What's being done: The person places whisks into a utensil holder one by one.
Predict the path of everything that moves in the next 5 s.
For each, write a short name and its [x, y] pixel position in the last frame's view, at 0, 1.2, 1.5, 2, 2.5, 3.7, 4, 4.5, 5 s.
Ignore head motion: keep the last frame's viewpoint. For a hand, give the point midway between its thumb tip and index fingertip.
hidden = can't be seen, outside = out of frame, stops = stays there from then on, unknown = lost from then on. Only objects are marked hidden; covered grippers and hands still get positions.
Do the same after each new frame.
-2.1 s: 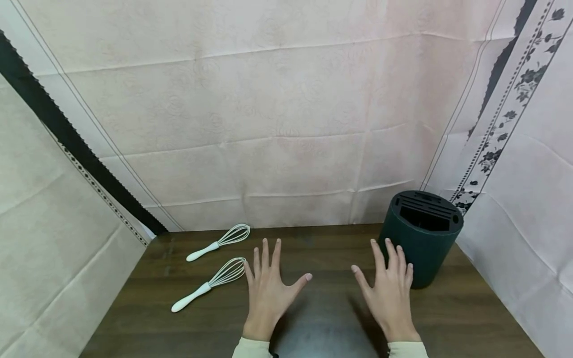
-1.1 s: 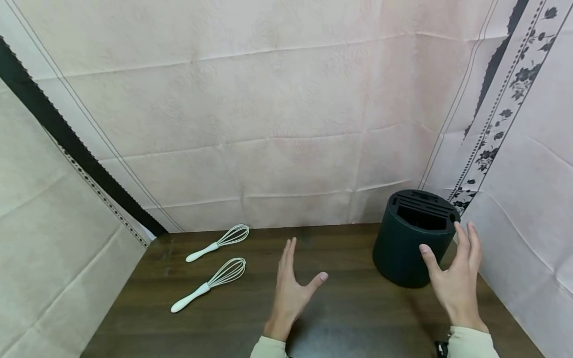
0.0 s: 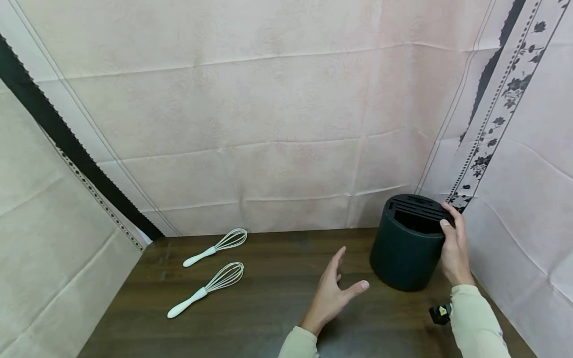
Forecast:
dark green utensil holder: [410, 243] [369, 259] [356, 259] [322, 259] [311, 256] stops
left hand: [354, 262] [357, 252] [343, 252] [310, 251] [299, 248] [297, 247] [295, 246] [275, 245] [221, 263]
right hand: [444, 210] [394, 224] [378, 224] [343, 224] [334, 221] [323, 232] stops

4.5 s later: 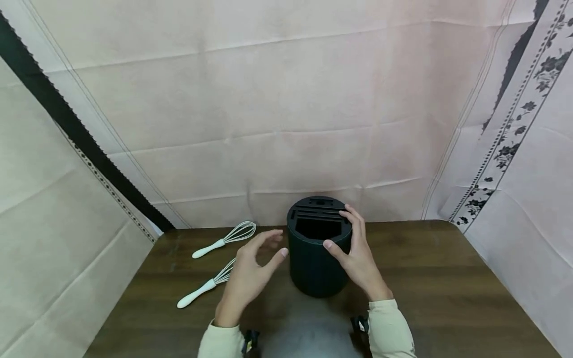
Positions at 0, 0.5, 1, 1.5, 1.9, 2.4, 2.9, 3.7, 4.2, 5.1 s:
white whisk: [215, 281] [215, 281] [215, 281] [217, 283] [222, 289] [234, 293] [246, 286] [255, 262] [261, 247] [271, 210]
left hand: [282, 239] [228, 256] [215, 274] [221, 284] [225, 284] [233, 285] [245, 280] [251, 253] [257, 238] [264, 201]

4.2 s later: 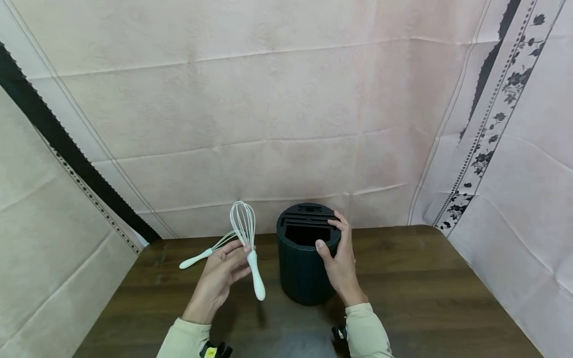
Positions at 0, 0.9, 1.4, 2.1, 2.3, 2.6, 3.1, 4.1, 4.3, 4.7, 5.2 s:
white whisk: [252, 253] [262, 214] [261, 206] [275, 212] [280, 217] [285, 220] [291, 226] [296, 234] [296, 236] stops
left hand: [247, 245] [254, 207] [254, 200] [270, 206] [273, 209] [270, 199] [278, 199] [294, 205] [296, 208] [300, 219] [296, 217]

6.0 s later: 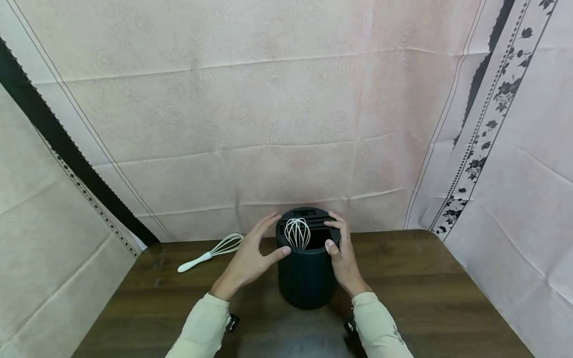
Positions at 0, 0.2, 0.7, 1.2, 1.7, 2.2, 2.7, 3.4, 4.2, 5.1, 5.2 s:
white whisk: [211, 253] [211, 253] [211, 253] [211, 253] [211, 253] [213, 252] [212, 254] [224, 267] [241, 268] [244, 244] [244, 242]
left hand: [284, 232] [286, 233] [285, 230] [252, 227] [217, 241] [211, 254] [213, 257] [222, 266] [241, 264] [243, 236] [242, 233]

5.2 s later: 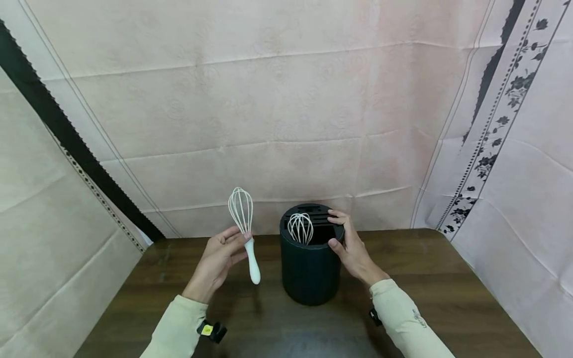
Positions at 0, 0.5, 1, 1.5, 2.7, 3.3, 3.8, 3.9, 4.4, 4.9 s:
white whisk: [247, 237] [256, 219] [266, 203] [277, 191] [313, 211] [317, 227] [318, 235] stops
left hand: [246, 231] [253, 211] [263, 198] [275, 187] [312, 201] [316, 218] [318, 215] [317, 215] [290, 210] [301, 227]

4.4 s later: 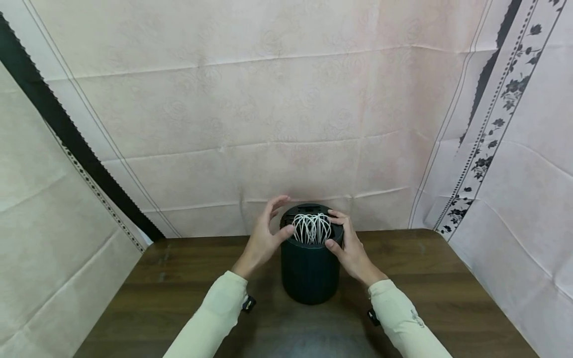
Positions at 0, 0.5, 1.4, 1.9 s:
left hand: [290, 210] [301, 227] stops
right hand: [324, 228] [323, 229] [321, 222] [310, 230]

